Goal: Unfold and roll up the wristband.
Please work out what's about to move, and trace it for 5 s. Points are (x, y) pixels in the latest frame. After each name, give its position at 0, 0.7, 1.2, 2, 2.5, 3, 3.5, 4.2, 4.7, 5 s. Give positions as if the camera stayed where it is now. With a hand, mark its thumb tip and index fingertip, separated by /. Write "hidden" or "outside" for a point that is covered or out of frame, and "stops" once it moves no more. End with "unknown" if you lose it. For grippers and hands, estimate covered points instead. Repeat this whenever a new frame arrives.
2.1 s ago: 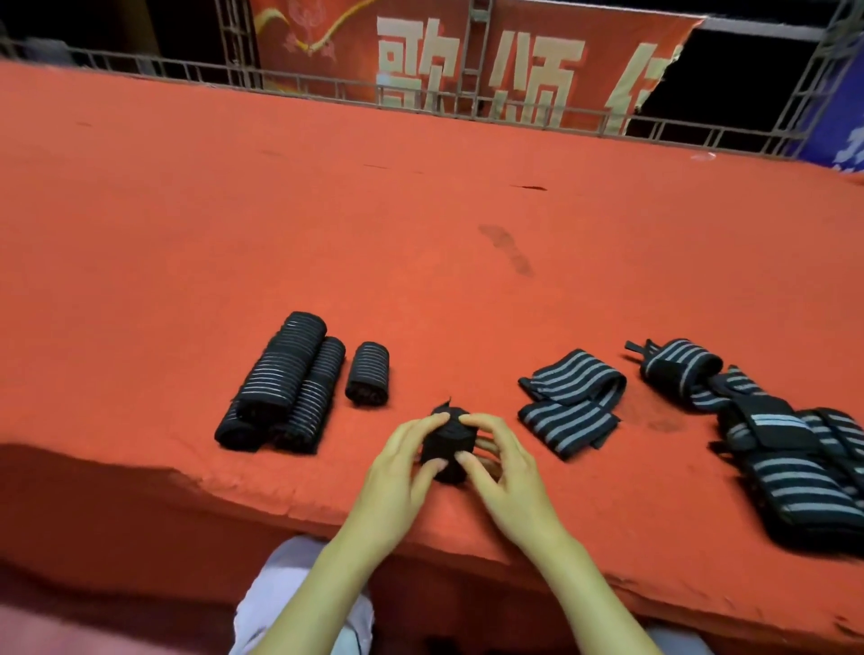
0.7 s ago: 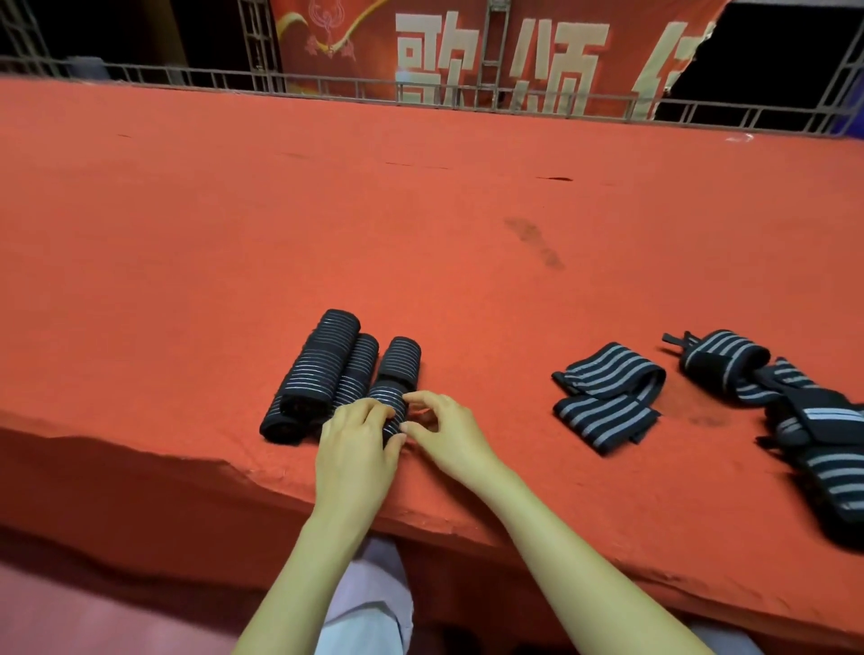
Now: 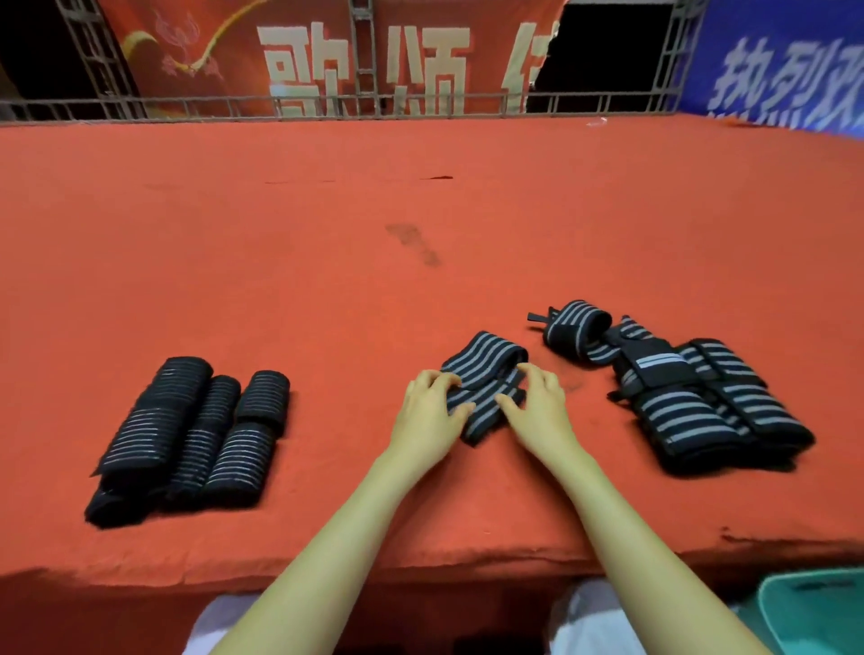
black wristband with wide grey stripes: (485, 384) (480, 384) (475, 367) (497, 433) (486, 439) (473, 439) (473, 441) (467, 440) (444, 447) (447, 446)
left hand: (465, 400)/(456, 377) (452, 366)/(445, 370) (381, 366)/(390, 386) (342, 410)/(347, 400) (368, 446)/(349, 442) (363, 448)/(340, 456) (356, 437)/(338, 428) (324, 426)/(308, 423) (282, 456)/(266, 413) (396, 476)/(385, 447)
right hand: (498, 398)/(514, 368) (483, 380)/(515, 365) (525, 375)/(535, 364) (547, 402)/(545, 393) (449, 446)/(455, 415) (449, 446)/(455, 415) (449, 448)/(455, 415) (447, 447)/(455, 414) (452, 437)/(450, 422) (486, 438)/(479, 420)

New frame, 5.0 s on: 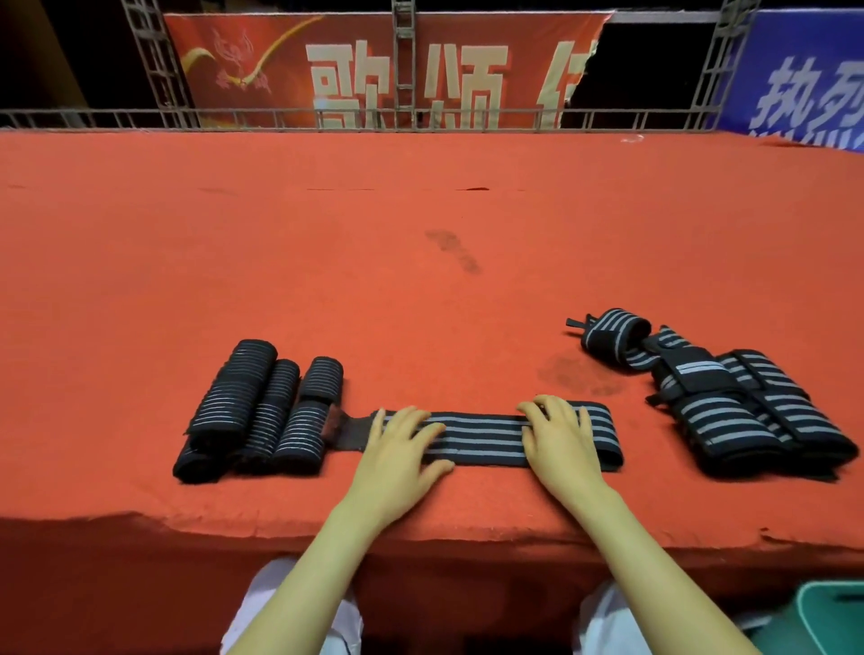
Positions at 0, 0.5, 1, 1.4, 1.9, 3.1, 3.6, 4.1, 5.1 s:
black wristband with wide grey stripes: (489, 438) (539, 435) (569, 430) (578, 426) (539, 434) stops
black wristband with wide grey stripes: (622, 339) (622, 339) (622, 339) (623, 335) (561, 324) (495, 377) (481, 374) (473, 362) (511, 369)
left hand: (444, 457)/(433, 433) (476, 455)/(472, 428) (518, 448)/(502, 434) (564, 419)/(559, 416) (506, 342)/(512, 353) (477, 348)/(472, 337) (480, 326)/(489, 297) (454, 302)/(458, 282) (368, 391)/(359, 377)
right hand: (527, 432)/(519, 415) (663, 438)/(641, 402) (706, 403)/(691, 388) (618, 357)/(616, 343) (551, 332)/(556, 293) (510, 313)/(511, 315) (517, 292)/(506, 288) (488, 389)/(483, 366) (590, 340)/(597, 331)

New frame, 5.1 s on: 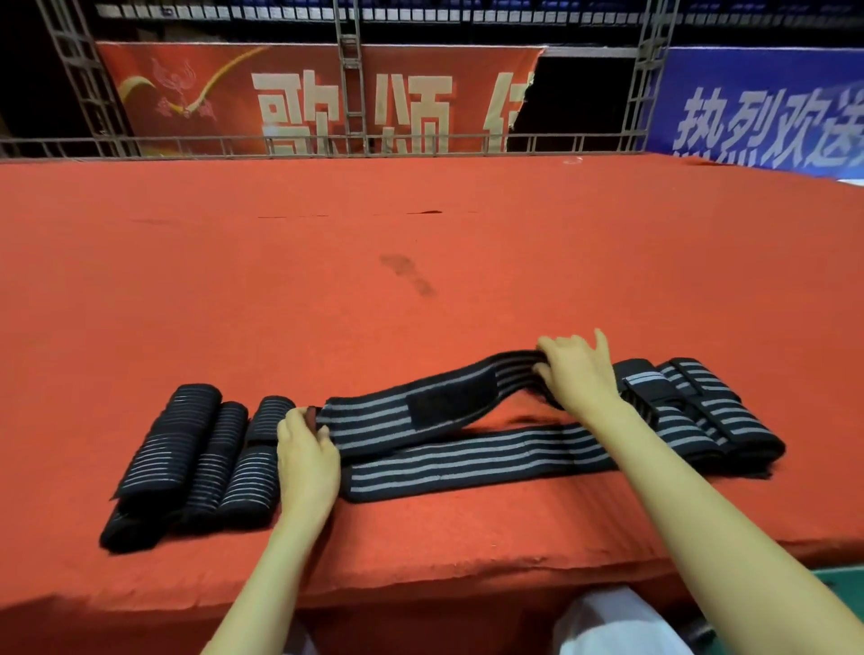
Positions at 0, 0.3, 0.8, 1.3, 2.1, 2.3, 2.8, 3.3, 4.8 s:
black wristband with wide grey stripes: (497, 456) (497, 456) (497, 456) (497, 456) (497, 456) (497, 456) (468, 477) (482, 476) (519, 472)
black wristband with wide grey stripes: (466, 396) (494, 420) (493, 437) (485, 441) (483, 450) (483, 448) (487, 451) (493, 447) (508, 448)
left hand: (319, 432)/(309, 417) (340, 447)/(332, 430) (342, 439)/(344, 440) (323, 448)/(312, 456) (318, 444)/(310, 458) (316, 437)/(308, 455) (315, 462)/(309, 463) (323, 482)/(331, 465) (351, 464)/(338, 450)
right hand: (539, 361)/(546, 352) (550, 387)/(565, 364) (424, 468)/(422, 408) (433, 471)/(450, 437) (458, 488)/(442, 435) (457, 478)/(449, 445) (425, 483)/(422, 439) (349, 485)/(341, 467) (412, 493)/(413, 456)

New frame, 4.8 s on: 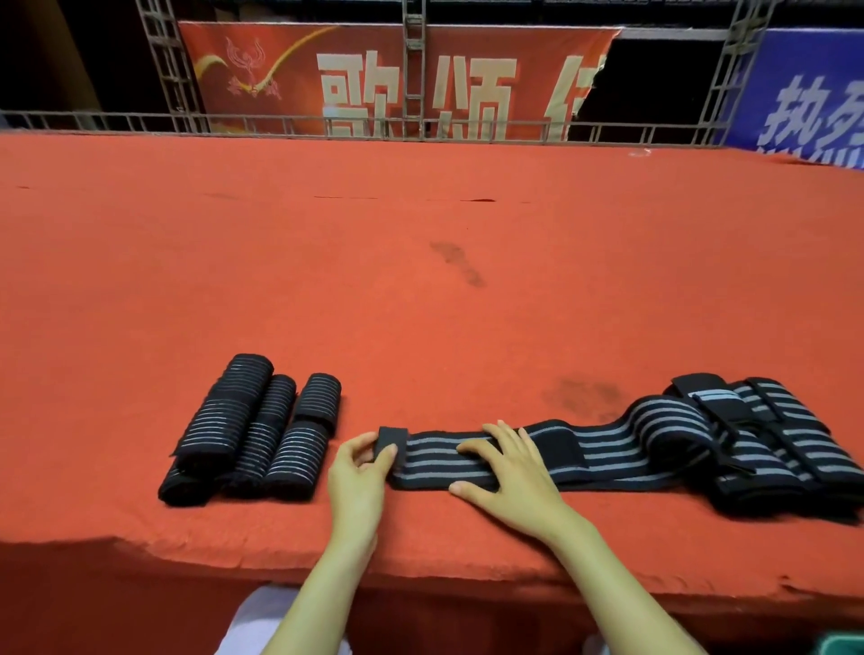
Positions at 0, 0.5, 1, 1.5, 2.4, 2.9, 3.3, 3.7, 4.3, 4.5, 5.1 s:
black wristband with wide grey stripes: (567, 479) (548, 490) (555, 496) (503, 489) (534, 476) (503, 479) (436, 488) (470, 481) (477, 472) (464, 475) (432, 474)
black wristband with wide grey stripes: (556, 452) (537, 458) (540, 464) (510, 467) (523, 465) (505, 463) (451, 470) (470, 470) (467, 464) (460, 465) (438, 466)
left hand: (393, 448)/(381, 433) (358, 456)/(348, 431) (387, 464)/(390, 454) (388, 463)/(362, 437) (443, 457)/(455, 438) (446, 463)/(424, 436) (372, 461)/(349, 434) (454, 463)/(444, 436) (448, 458)/(417, 442) (441, 456)/(412, 442) (418, 462)/(401, 425)
right hand: (453, 485)/(455, 448) (417, 489)/(418, 450) (434, 493)/(429, 449) (475, 499)/(480, 450) (487, 484)/(489, 453) (473, 495)/(484, 453) (409, 494)/(420, 463) (453, 498)/(465, 470) (460, 500)/(470, 460) (458, 496)/(455, 446) (453, 501)/(460, 447)

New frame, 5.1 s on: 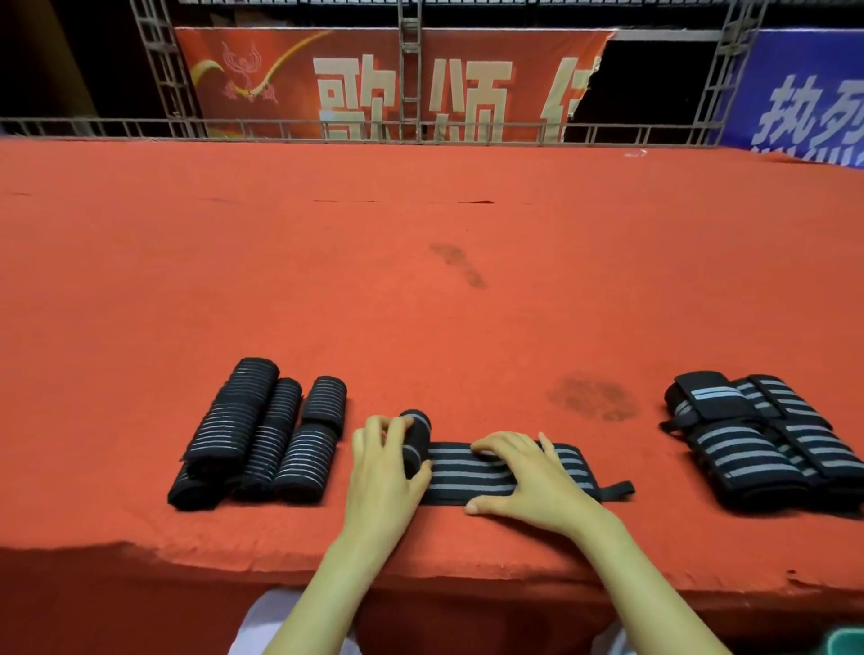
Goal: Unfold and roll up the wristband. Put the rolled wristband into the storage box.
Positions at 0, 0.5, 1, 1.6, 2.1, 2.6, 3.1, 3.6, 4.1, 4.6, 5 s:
black wristband with wide grey stripes: (445, 473) (460, 467) (456, 461) (439, 453) (439, 455) (503, 440) (537, 456) (561, 467) (565, 469) (639, 461) (623, 447)
black wristband with wide grey stripes: (445, 466) (460, 463) (456, 457) (439, 449) (439, 452) (503, 437) (538, 454) (562, 461) (565, 463) (637, 454) (621, 443)
rolled black wristband with wide grey stripes: (745, 463) (745, 463) (745, 463) (745, 463) (745, 463) (745, 463) (745, 463) (745, 463) (745, 463) (735, 465) (714, 465)
left hand: (425, 463)/(408, 426) (446, 456)/(441, 431) (460, 450)/(419, 433) (464, 454)/(449, 429) (447, 454)/(413, 434) (536, 432)/(518, 418) (546, 473)/(511, 423) (557, 502)/(550, 443) (564, 499)/(554, 443) (651, 465)/(622, 440) (634, 441)/(602, 429)
right hand: (462, 501)/(467, 447) (499, 503)/(495, 442) (486, 500)/(492, 435) (458, 502)/(467, 443) (493, 469)/(494, 440) (557, 431)/(546, 437) (550, 463)/(556, 414) (571, 511)/(572, 434) (575, 502)/(568, 431) (730, 445)/(756, 435) (704, 440)/(746, 433)

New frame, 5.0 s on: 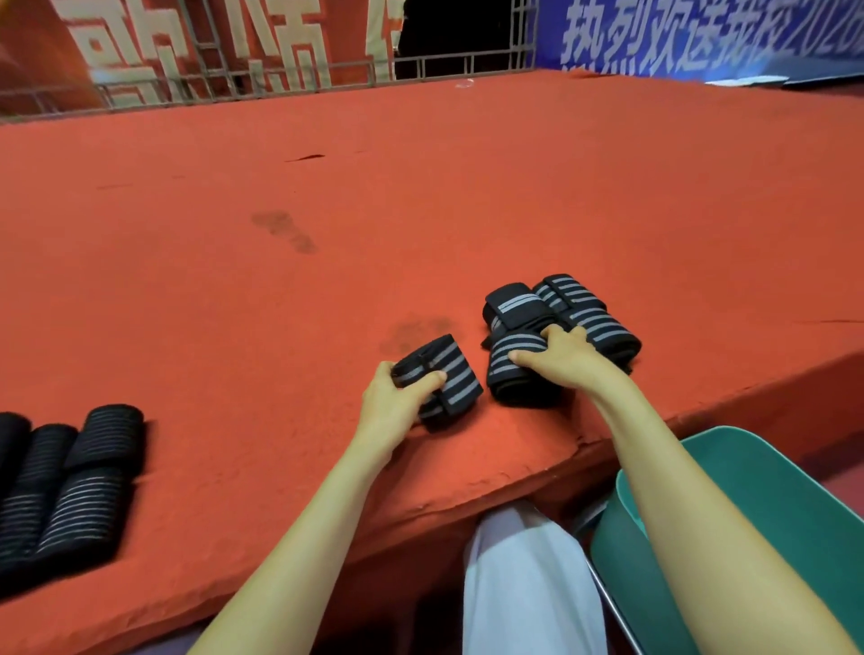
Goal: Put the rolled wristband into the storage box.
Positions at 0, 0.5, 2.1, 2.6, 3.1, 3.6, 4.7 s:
black wristband with wide grey stripes: (439, 381) (429, 403) (717, 475) (708, 533) (684, 526) (679, 533) (692, 523)
black wristband with wide grey stripes: (436, 378) (426, 396) (718, 469) (709, 529) (686, 522) (680, 529) (694, 519)
rolled black wristband with wide grey stripes: (524, 369) (505, 405) (774, 522) (764, 565) (728, 545) (723, 546) (736, 553)
left hand: (444, 373)/(420, 370) (429, 422)/(414, 386) (716, 499)/(697, 442) (700, 522)/(690, 484) (678, 543)/(668, 511) (679, 549)/(657, 495) (695, 525)/(666, 501)
right hand: (509, 351)/(545, 333) (508, 427)/(496, 346) (768, 549)/(786, 497) (743, 555)/(776, 544) (710, 543)/(740, 527) (714, 553)/(738, 517) (724, 563)/(746, 536)

